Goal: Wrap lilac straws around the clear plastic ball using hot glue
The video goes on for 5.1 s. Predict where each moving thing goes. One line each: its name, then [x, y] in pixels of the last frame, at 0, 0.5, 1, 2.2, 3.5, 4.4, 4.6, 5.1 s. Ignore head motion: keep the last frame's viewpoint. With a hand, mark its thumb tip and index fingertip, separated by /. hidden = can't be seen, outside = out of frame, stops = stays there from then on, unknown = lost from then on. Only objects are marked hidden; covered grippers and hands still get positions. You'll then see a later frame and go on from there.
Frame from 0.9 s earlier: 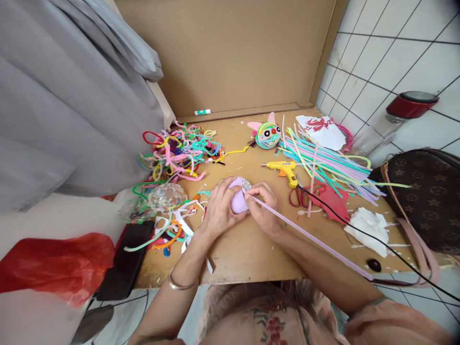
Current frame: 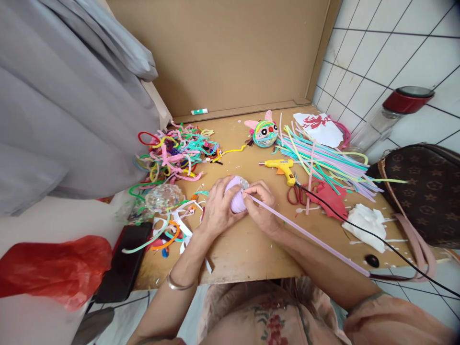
long lilac fuzzy straw: [306, 234] [286, 242] [298, 239] [299, 239] [299, 239] [175, 230] [174, 236] [169, 219]
yellow hot glue gun: [282, 167] [282, 167] [282, 167] [282, 167] [282, 167] [281, 165] [279, 163] [291, 151]
left hand: [246, 206]/[242, 188] [244, 205]/[239, 187] [243, 205]/[237, 187] [243, 206]/[238, 188] [242, 206]/[239, 184] [237, 202]/[226, 178] [237, 204]/[227, 179] [235, 208]/[230, 181]
right hand: [247, 194]/[246, 198] [243, 197]/[244, 194] [246, 194]/[247, 198] [246, 195]/[247, 199] [246, 195]/[246, 199] [279, 168]/[294, 166] [276, 168]/[293, 165] [284, 160]/[295, 161]

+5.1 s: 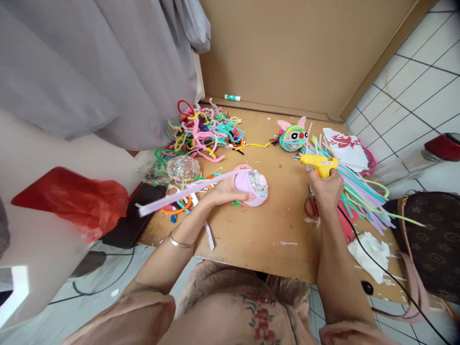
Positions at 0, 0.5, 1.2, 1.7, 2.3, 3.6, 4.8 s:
clear plastic ball wrapped in lilac: [252, 186] [252, 197] [252, 198] [252, 198] [253, 198] [252, 192] [250, 187]
long lilac fuzzy straw: [190, 190] [207, 165] [181, 161] [179, 159] [180, 158] [188, 185] [308, 236]
yellow hot glue gun: [319, 163] [292, 169] [286, 172] [285, 171] [286, 171] [298, 174] [300, 179]
left hand: [253, 199]/[253, 173] [251, 207]/[257, 182] [250, 211]/[257, 183] [251, 211]/[257, 183] [250, 211]/[257, 184] [253, 206]/[255, 179] [253, 201]/[251, 173]
right hand: [307, 169]/[317, 173] [292, 179]/[300, 179] [290, 181]/[293, 179] [289, 181]/[289, 173] [290, 181]/[290, 175] [293, 178]/[304, 177] [269, 187]/[262, 185]

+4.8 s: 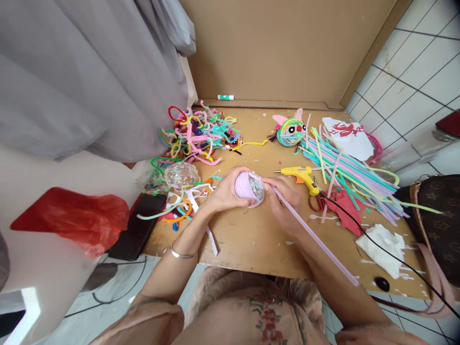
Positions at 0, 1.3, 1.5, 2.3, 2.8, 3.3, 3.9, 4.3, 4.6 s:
long lilac fuzzy straw: [313, 235] [307, 224] [303, 229] [297, 238] stops
left hand: [253, 202]/[249, 173] [253, 202]/[249, 173] [252, 192]/[248, 173] [246, 180]/[249, 173] [246, 180]/[250, 173] [248, 183]/[250, 174] [251, 189]/[250, 174] stops
right hand: [268, 186]/[260, 185] [258, 192]/[257, 198] [258, 193]/[256, 197] [256, 196]/[252, 197] stops

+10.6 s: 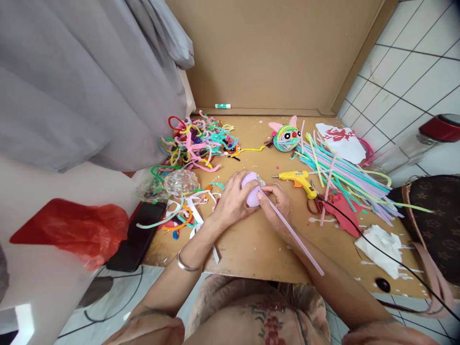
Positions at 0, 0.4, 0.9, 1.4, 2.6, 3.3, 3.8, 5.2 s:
clear plastic ball wrapped in lilac: [252, 189] [253, 199] stops
long lilac fuzzy straw: [292, 232] [211, 184] [268, 213] [263, 195] [231, 175] [227, 177] [229, 181] [229, 183]
yellow hot glue gun: [297, 178] [297, 178] [297, 178] [297, 178] [293, 170] [284, 175] stops
left hand: [256, 203]/[259, 184] [256, 210]/[256, 184] [256, 214]/[258, 186] [261, 216]/[259, 186] [254, 207]/[253, 184] [255, 209]/[254, 185] stops
right hand: [260, 195]/[260, 194] [267, 194]/[270, 184] [263, 196]/[261, 192] [263, 195]/[258, 192] [290, 179]/[295, 174] [286, 184]/[287, 182] stops

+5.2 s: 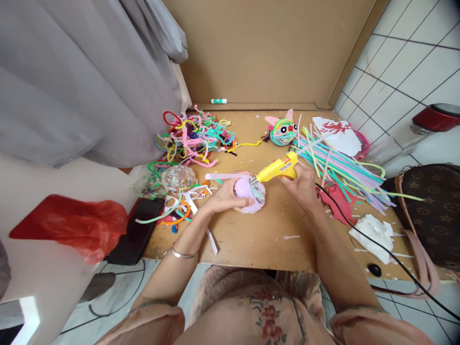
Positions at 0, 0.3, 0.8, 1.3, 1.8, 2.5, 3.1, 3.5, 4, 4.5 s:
long lilac fuzzy straw: [226, 176] [226, 178] [227, 174] [237, 177] [291, 187] [287, 217] [283, 223] [282, 223] [286, 222] [285, 221]
yellow hot glue gun: [280, 168] [280, 167] [294, 160] [291, 168] [296, 171] stops
right hand: [283, 175]/[285, 176] [283, 175]/[285, 176] [287, 168]/[295, 169] [293, 166]/[295, 159] [260, 182]/[249, 181] [263, 194]/[259, 196] [260, 198]/[256, 200] [260, 198]/[254, 199] [261, 197]/[259, 199] [261, 197]/[259, 200]

